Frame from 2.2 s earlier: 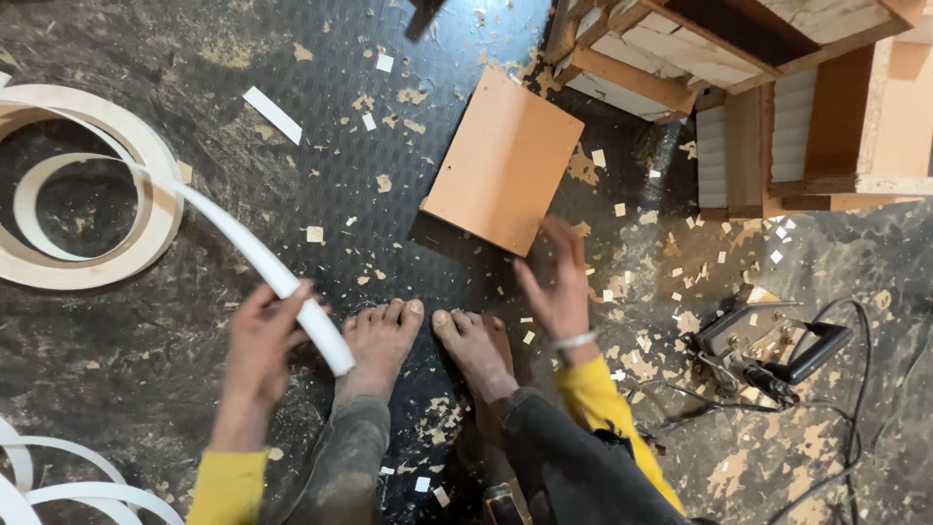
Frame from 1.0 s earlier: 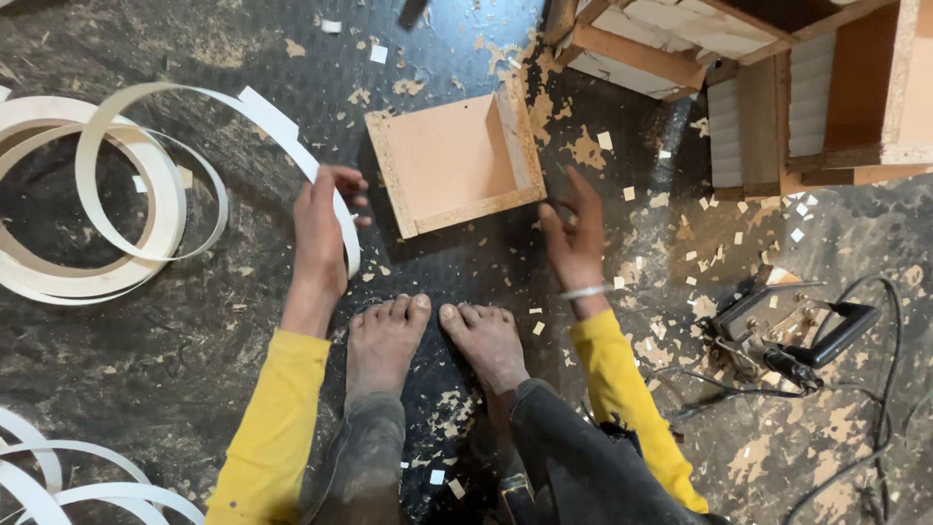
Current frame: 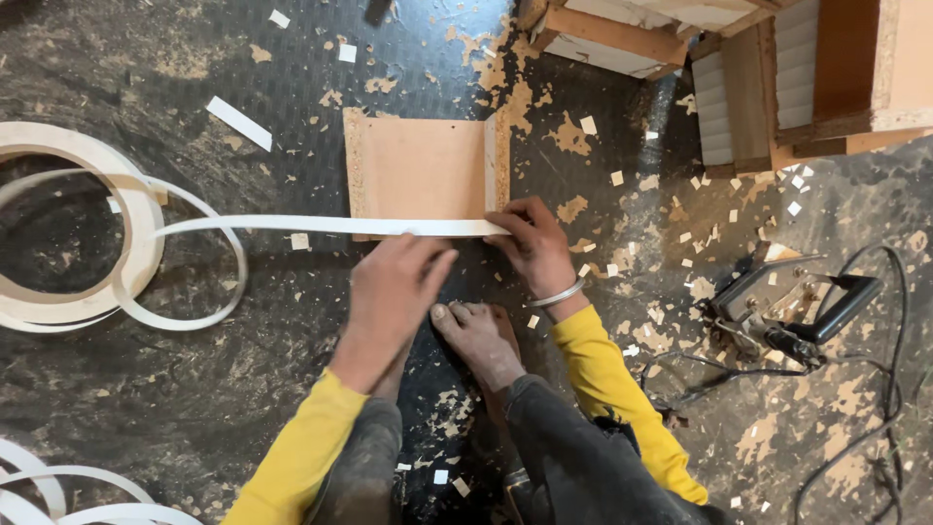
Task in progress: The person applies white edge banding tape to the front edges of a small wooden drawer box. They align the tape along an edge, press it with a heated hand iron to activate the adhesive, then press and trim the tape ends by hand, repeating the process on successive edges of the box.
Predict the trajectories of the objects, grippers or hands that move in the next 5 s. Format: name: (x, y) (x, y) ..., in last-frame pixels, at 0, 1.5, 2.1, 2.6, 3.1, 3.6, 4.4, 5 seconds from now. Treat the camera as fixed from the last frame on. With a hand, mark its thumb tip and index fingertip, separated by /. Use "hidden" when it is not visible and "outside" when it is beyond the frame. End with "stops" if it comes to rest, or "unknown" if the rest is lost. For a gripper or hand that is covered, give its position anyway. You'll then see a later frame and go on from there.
white edge banding strip: (262, 222) (283, 241) (283, 241) (251, 240) (249, 247) (248, 245) (223, 242) (226, 224)
electric hand iron: (784, 303) (784, 303) (787, 309) (648, 288) (538, 248) (497, 240) (449, 229) (409, 228)
left hand: (447, 255)/(438, 248) (441, 248)/(444, 241) (445, 245)/(441, 238) (449, 243)/(447, 232) (452, 245)/(447, 237) (417, 244)/(412, 235) (365, 257)/(367, 237) (361, 249)/(354, 228)
right hand: (493, 241)/(491, 215) (483, 299)/(473, 278) (443, 361)/(426, 347) (644, 264)/(640, 263) (533, 233)/(554, 236) (483, 224)/(507, 219) (425, 217)/(462, 215) (390, 223)/(433, 212)

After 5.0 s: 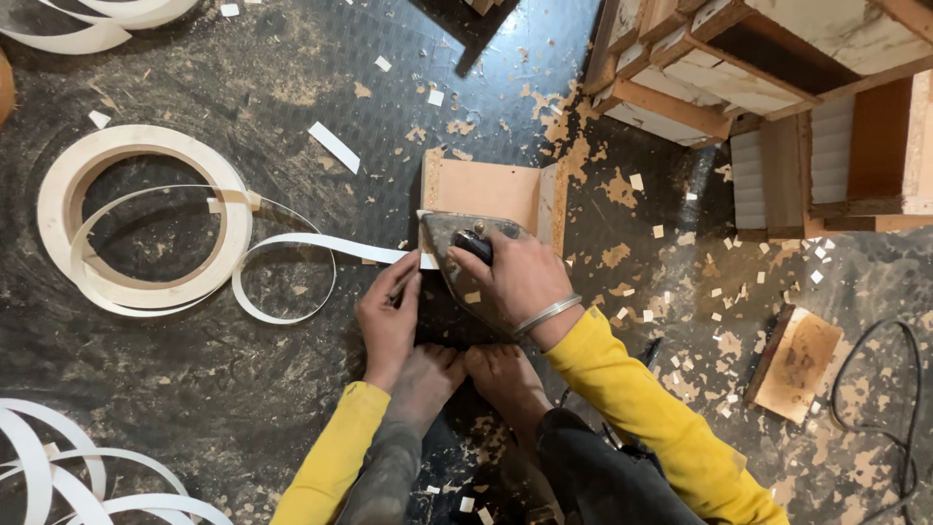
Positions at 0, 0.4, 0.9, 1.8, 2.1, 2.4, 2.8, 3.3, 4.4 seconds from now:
white edge banding strip: (299, 238) (298, 237) (295, 244) (265, 263) (311, 266) (272, 297) (268, 363) (266, 370) (235, 370)
electric hand iron: (469, 260) (451, 257) (464, 264) (532, 270) (535, 266) (527, 257) (486, 260) (414, 254) (579, 273)
left hand: (415, 274)/(411, 254) (395, 276)/(375, 269) (398, 273)/(401, 256) (398, 264)/(384, 260) (404, 232)/(400, 238) (380, 242)/(380, 247) (349, 292)/(341, 288) (352, 310)/(343, 309) (361, 300)/(346, 279)
right hand: (455, 253)/(490, 248) (426, 253)/(464, 241) (444, 268)/(477, 247) (514, 262)/(542, 271) (511, 250)/(534, 263) (511, 250)/(536, 254) (466, 265)/(496, 251) (371, 258)/(416, 249) (583, 273)/(597, 273)

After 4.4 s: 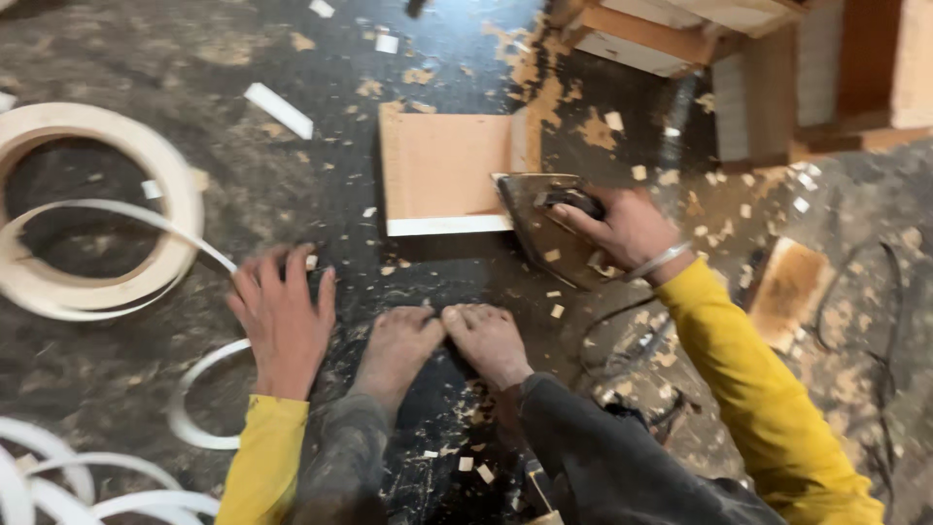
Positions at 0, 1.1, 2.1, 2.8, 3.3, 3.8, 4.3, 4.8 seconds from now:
small wooden drawer box: (456, 169) (456, 169) (456, 169) (444, 172) (446, 165) (425, 170) (444, 182) (354, 176)
white edge banding strip: (211, 357) (188, 295) stops
electric hand iron: (561, 222) (802, 306) stops
left hand: (334, 272)/(316, 251) (424, 247)/(428, 224) (453, 221)/(451, 198) (400, 168)/(362, 130) (359, 169)/(349, 161) (351, 167)/(348, 169) (377, 161)/(355, 159) (276, 167)/(259, 175)
right hand: (564, 221)/(579, 220) (452, 322)/(453, 313) (525, 205)/(546, 178) (475, 174)/(504, 127) (383, 188)/(385, 149) (478, 173)/(500, 120) (688, 407)/(565, 390) (486, 369)/(460, 356)

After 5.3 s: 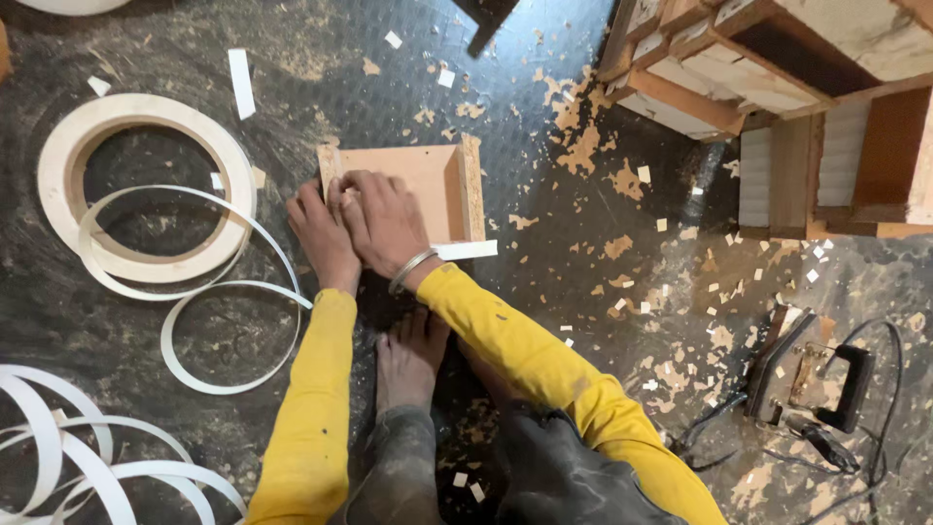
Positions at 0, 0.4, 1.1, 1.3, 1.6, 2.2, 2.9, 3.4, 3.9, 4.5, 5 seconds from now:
small wooden drawer box: (413, 197) (396, 192) (392, 191) (394, 191) (398, 188) (398, 185) (402, 195) (402, 195) (402, 195) (402, 195) (442, 181)
left hand: (339, 188)/(321, 185) (327, 189)/(310, 184) (319, 183)/(302, 176) (320, 182)/(303, 175) (386, 191)/(351, 169) (400, 201)/(362, 159) (420, 201)/(404, 187) (421, 202)/(407, 200) (420, 201)/(406, 199) (431, 193)/(416, 199) (477, 220)/(459, 222)
right hand: (346, 207)/(349, 184) (352, 194)/(365, 158) (486, 150)/(479, 109) (540, 148)/(507, 120) (475, 170)/(487, 135) (444, 172)/(473, 130) (463, 218)/(465, 227) (458, 214)/(463, 222) (466, 230)/(466, 230) (507, 228)/(503, 224) (622, 252)/(618, 255)

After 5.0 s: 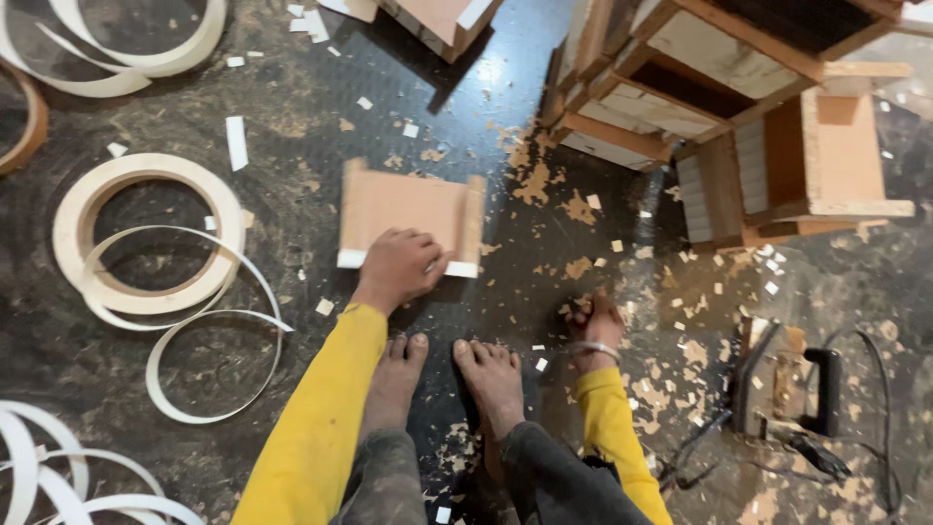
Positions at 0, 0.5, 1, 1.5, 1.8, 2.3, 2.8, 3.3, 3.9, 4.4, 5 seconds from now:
small wooden drawer box: (411, 219) (447, 215) (438, 232) (444, 220) stops
white edge banding strip: (211, 312) (211, 312) (338, 308) (349, 250) (356, 254) (362, 251) (365, 298) (364, 297) (375, 299) (378, 298) (364, 297)
electric hand iron: (780, 384) (780, 384) (780, 384) (780, 384) (780, 384) (780, 384) (780, 384) (780, 384) (780, 384) (758, 390) (532, 316)
left hand: (448, 256)/(433, 261) (255, 331)/(265, 291) (341, 294)/(344, 279) (414, 321)/(431, 302) (410, 318)/(429, 302) (452, 289)/(457, 276) (456, 303)/(456, 288) (448, 313)/(454, 289) (441, 317)/(450, 292) (442, 315)/(451, 292) (449, 314)/(456, 294)
right hand: (593, 284)/(590, 288) (489, 280)/(477, 262) (445, 298)/(450, 275) (470, 320)/(476, 289) (478, 310)/(475, 289) (494, 304)/(502, 269) (500, 298)/(502, 277) (496, 299)/(497, 280) (460, 371)/(453, 351) (444, 398)/(435, 385) (533, 297)/(549, 280)

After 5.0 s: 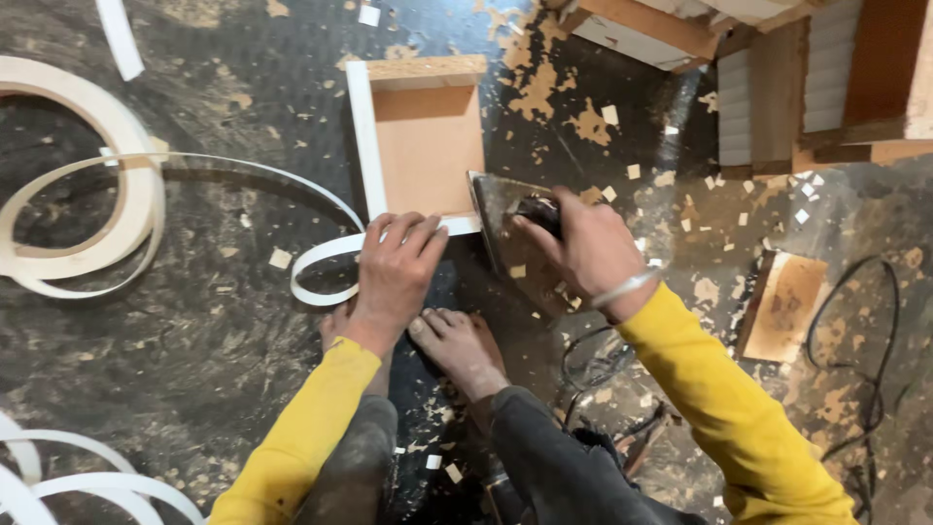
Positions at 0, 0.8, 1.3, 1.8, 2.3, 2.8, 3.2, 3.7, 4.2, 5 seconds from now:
white edge banding strip: (321, 251) (315, 246) (323, 182) (287, 143) (297, 158) (307, 174) (315, 188) (314, 185) (311, 183) (307, 176)
electric hand iron: (528, 241) (461, 219) (459, 217) (476, 190) (465, 192) (453, 194) (456, 212) (447, 217) (419, 217) (478, 211)
left hand: (433, 253)/(440, 229) (382, 258)/(386, 233) (387, 246)/(384, 234) (391, 194)/(388, 179) unknown
right hand: (531, 232)/(551, 210) (441, 203)/(484, 190) (441, 196)/(480, 186) (483, 198)/(500, 170) unknown

